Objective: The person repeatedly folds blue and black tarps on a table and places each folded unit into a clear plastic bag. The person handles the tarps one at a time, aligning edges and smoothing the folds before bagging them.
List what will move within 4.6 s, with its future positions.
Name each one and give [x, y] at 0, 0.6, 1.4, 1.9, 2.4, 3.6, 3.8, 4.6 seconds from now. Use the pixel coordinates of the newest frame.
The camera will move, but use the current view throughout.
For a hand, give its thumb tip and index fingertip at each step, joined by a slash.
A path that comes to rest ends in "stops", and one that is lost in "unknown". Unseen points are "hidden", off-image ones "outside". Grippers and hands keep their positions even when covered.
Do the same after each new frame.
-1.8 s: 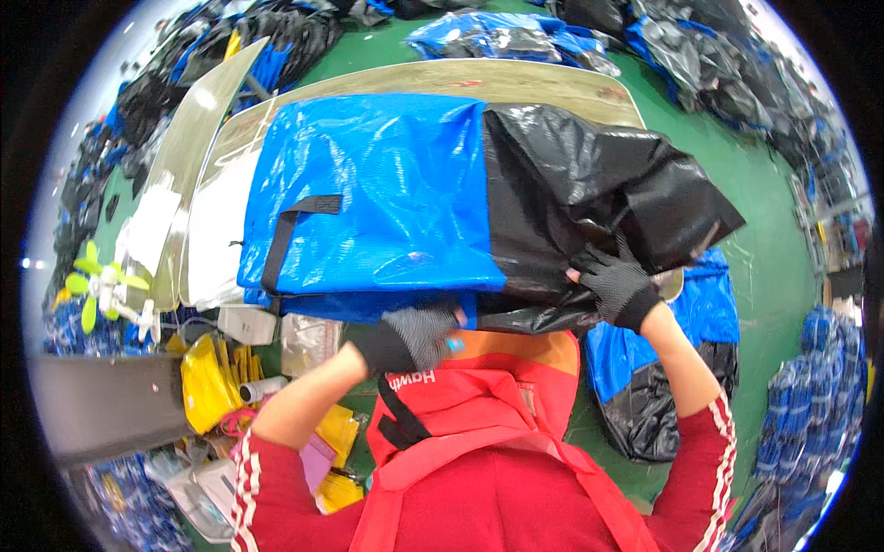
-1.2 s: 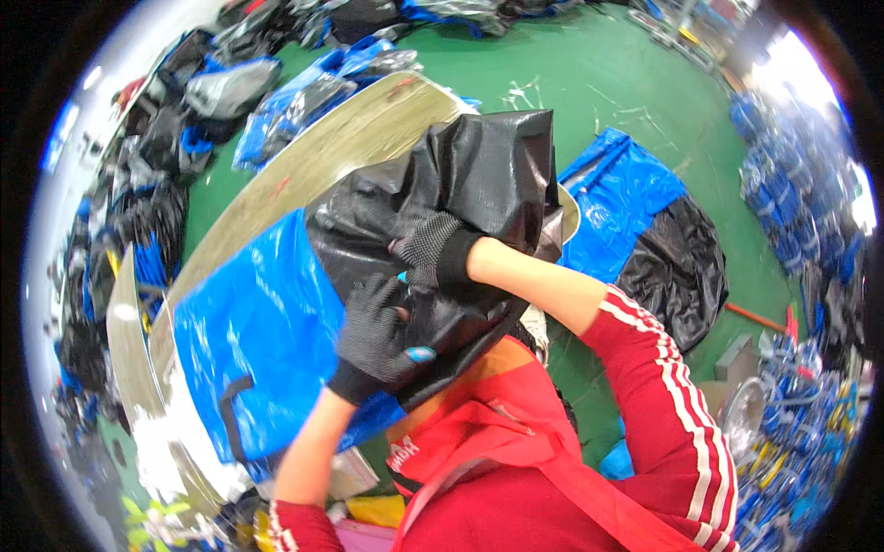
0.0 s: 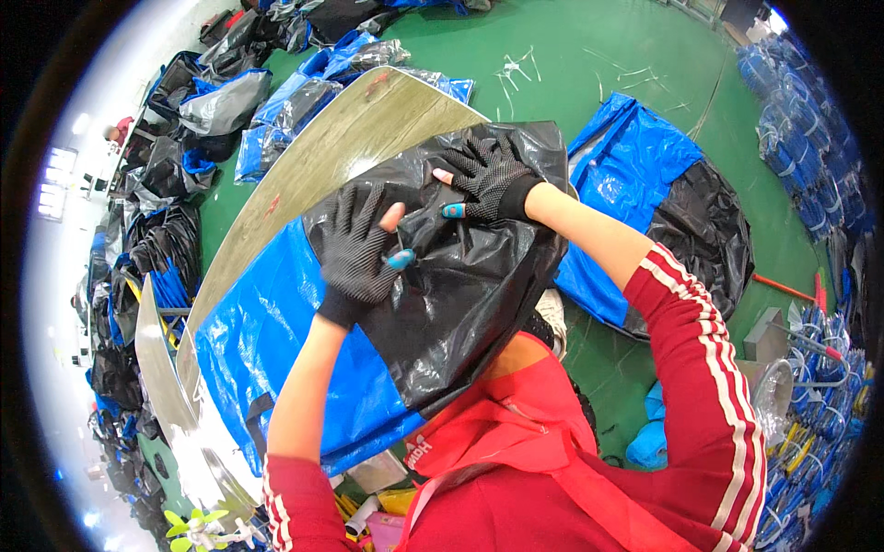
blue and black tarp: [380, 290] [396, 303] [391, 334] [350, 374] [389, 333] [396, 322] [400, 326] [407, 316]
left hand: [426, 275]/[424, 232] [438, 275]/[447, 235] [316, 409]/[328, 393] [272, 499]/[262, 497] [261, 441]/[246, 436] [470, 314]/[423, 252] [478, 313]/[422, 246] [485, 271]/[430, 220]
right hand: [458, 209]/[444, 168] [536, 301]/[514, 292] [471, 205]/[470, 193] [488, 186]/[489, 176] [493, 194]/[508, 181] [522, 191]/[521, 162] [581, 191]/[585, 179] [573, 169]/[552, 158]

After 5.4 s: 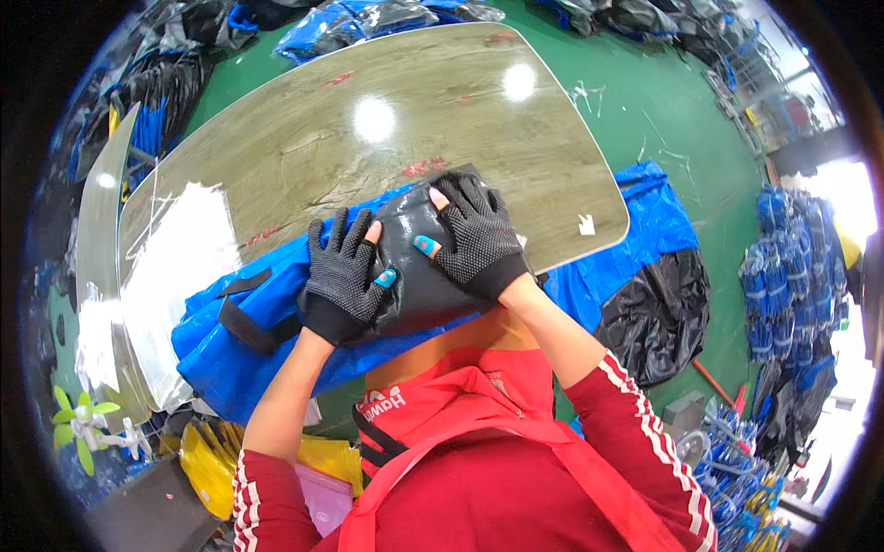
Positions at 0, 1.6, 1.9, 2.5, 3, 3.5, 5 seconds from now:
blue and black tarp: [359, 283] [377, 268] [433, 254] [439, 256] [449, 279] [435, 226] [448, 306]
left hand: [385, 274]/[372, 227] [284, 264]/[295, 230] [501, 206]/[476, 187] [495, 217]/[481, 179] [430, 215]/[437, 176] [342, 273]/[355, 258] [224, 244]/[219, 244]
right hand: [426, 233]/[441, 187] [370, 292]/[366, 258] [376, 337]/[363, 315] [487, 402]/[463, 343] [518, 288]/[503, 261] [505, 261]/[479, 256] [514, 311]/[501, 295]

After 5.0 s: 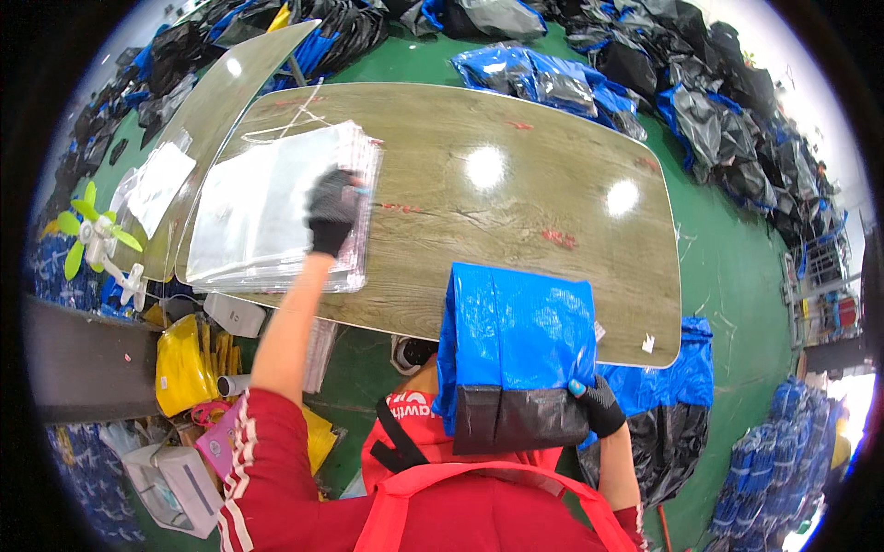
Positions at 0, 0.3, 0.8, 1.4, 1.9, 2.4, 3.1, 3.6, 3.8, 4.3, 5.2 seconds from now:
blue and black tarp: [518, 355] [520, 358] [574, 337] [552, 369] [460, 376] [463, 373] [476, 373] [483, 373] [482, 373] [475, 383] [510, 396]
clear plastic bag: [283, 207] [285, 207] [451, 223] [467, 228] [473, 242] [474, 238] [532, 233] [539, 236] [539, 238] [527, 289] [543, 309]
left hand: [361, 191]/[356, 188] [321, 197]/[319, 195] [457, 296]/[453, 285] [462, 278]/[457, 275] [442, 302]/[439, 298] [437, 310]/[444, 289] [444, 311]/[456, 280] [443, 317]/[453, 284] [434, 313]/[444, 287] [426, 367]/[420, 338] [431, 340]/[435, 330]
right hand: [572, 383]/[561, 367] [573, 391]/[570, 368] [637, 350]/[634, 331] [606, 384]/[602, 364] [530, 291]/[516, 300] [518, 293]/[507, 300] [554, 323]/[545, 319] [575, 321]/[569, 313] [561, 349]/[561, 343] [526, 412]/[530, 388] [582, 380]/[566, 374]

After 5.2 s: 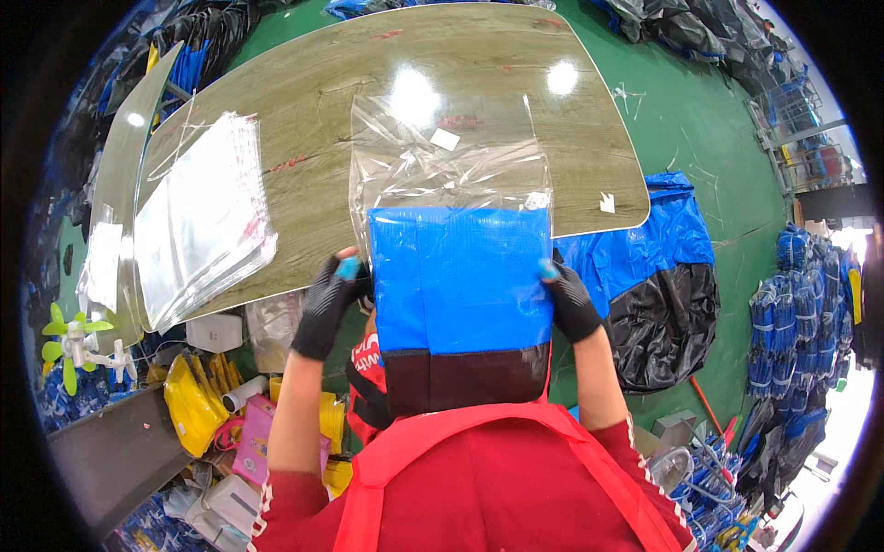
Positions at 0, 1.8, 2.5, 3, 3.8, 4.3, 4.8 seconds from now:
blue and black tarp: [463, 306] [447, 179] [453, 116] [456, 150] [454, 209] [446, 260] [436, 279]
clear plastic bag: [453, 200] [424, 167] [443, 147] [454, 153] [463, 164] [444, 239] [431, 252]
left hand: [359, 278]/[365, 265] [452, 311]/[443, 267] [251, 131]/[276, 98] [313, 158]/[332, 147] [135, 100]/[184, 84] [335, 142]/[350, 150] [342, 145]/[359, 142]
right hand: [537, 266]/[522, 263] [528, 224]/[545, 162] [633, 114]/[591, 91] [544, 160]/[555, 140] [814, 141]/[772, 99] [495, 128]/[517, 125] [445, 119]/[425, 98]

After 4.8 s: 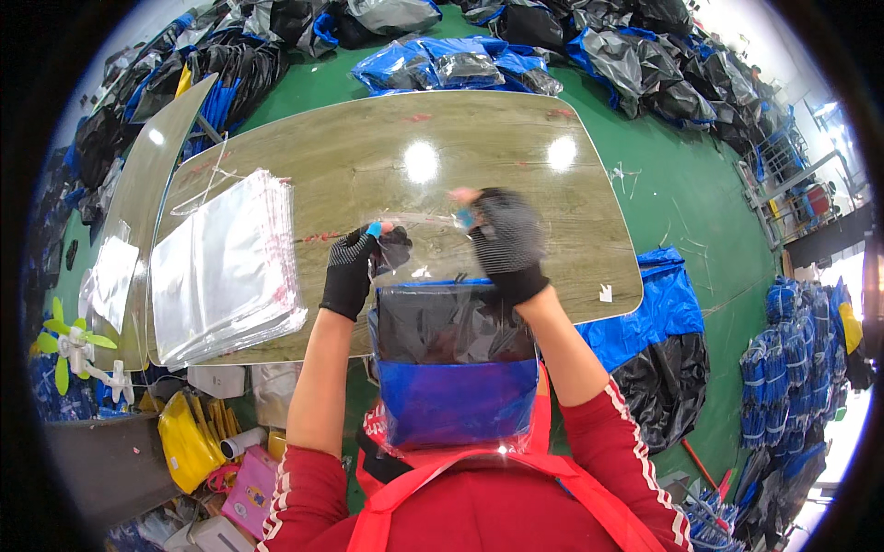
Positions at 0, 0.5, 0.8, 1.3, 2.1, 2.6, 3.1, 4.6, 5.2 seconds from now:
blue and black tarp: [456, 362] [454, 363] [447, 361] [458, 362] [368, 224] hidden hidden hidden hidden
clear plastic bag: [453, 338] [455, 342] [447, 336] [458, 362] [368, 224] hidden hidden hidden hidden
blue and black tarp: [646, 345] [646, 345] [646, 345] [646, 345] [635, 347] [718, 310] [565, 334] [460, 291] [423, 255]
thin adhesive backing strip: [428, 221] [536, 188] hidden hidden hidden hidden hidden hidden hidden
left hand: [378, 231]/[391, 228] [365, 234]/[386, 232] [358, 227]/[373, 227] [341, 328]/[358, 323] [311, 151]/[314, 157] [472, 157]/[487, 186] [360, 234]/[351, 224] [237, 268]/[240, 276] [216, 259]/[219, 266]
right hand: [474, 219]/[458, 198] [584, 116]/[574, 121] [536, 233]/[529, 237] [549, 345]/[528, 331] [533, 331]/[544, 323] [625, 338]/[624, 298] [324, 483]/[307, 470] [650, 239]/[667, 239] [635, 240]/[639, 234]

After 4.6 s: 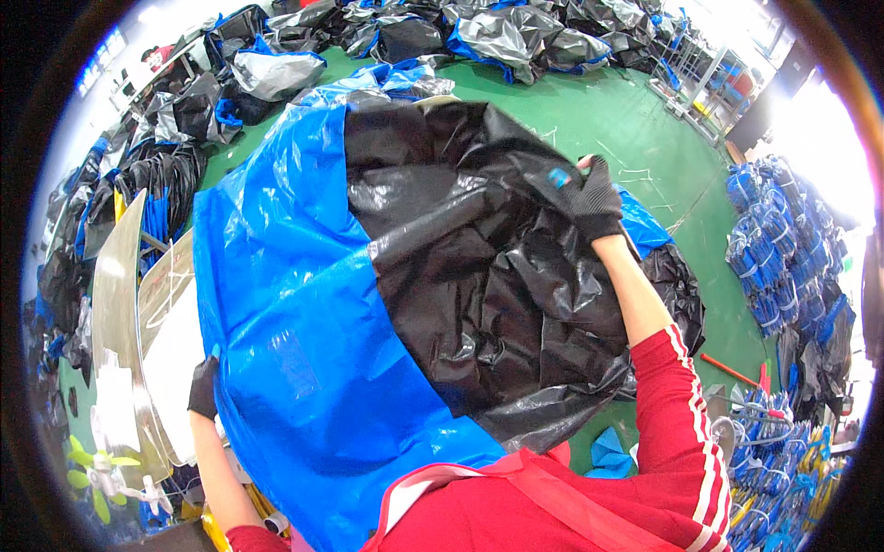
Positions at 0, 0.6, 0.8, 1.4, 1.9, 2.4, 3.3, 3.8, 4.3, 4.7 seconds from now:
blue and black tarp: [394, 297] [362, 284] [357, 277] [356, 289] [357, 265] [372, 266] [386, 305] [372, 309] [377, 280] [378, 251]
left hand: [217, 354]/[223, 360] [199, 355]/[204, 359] [185, 349]/[197, 350] [231, 294]/[208, 274] [221, 181]/[216, 180] [462, 311]/[442, 247] [239, 416]/[214, 408] [245, 491]/[234, 496] [534, 410]/[553, 382] [427, 247]/[417, 213]
right hand: [563, 180]/[580, 173] [557, 189]/[560, 183] [485, 148]/[511, 129] [429, 153]/[425, 115] [461, 123]/[465, 121] [470, 93]/[476, 85] [585, 186]/[596, 187] [581, 203]/[584, 190] [435, 120]/[448, 106] [416, 81]/[425, 67]

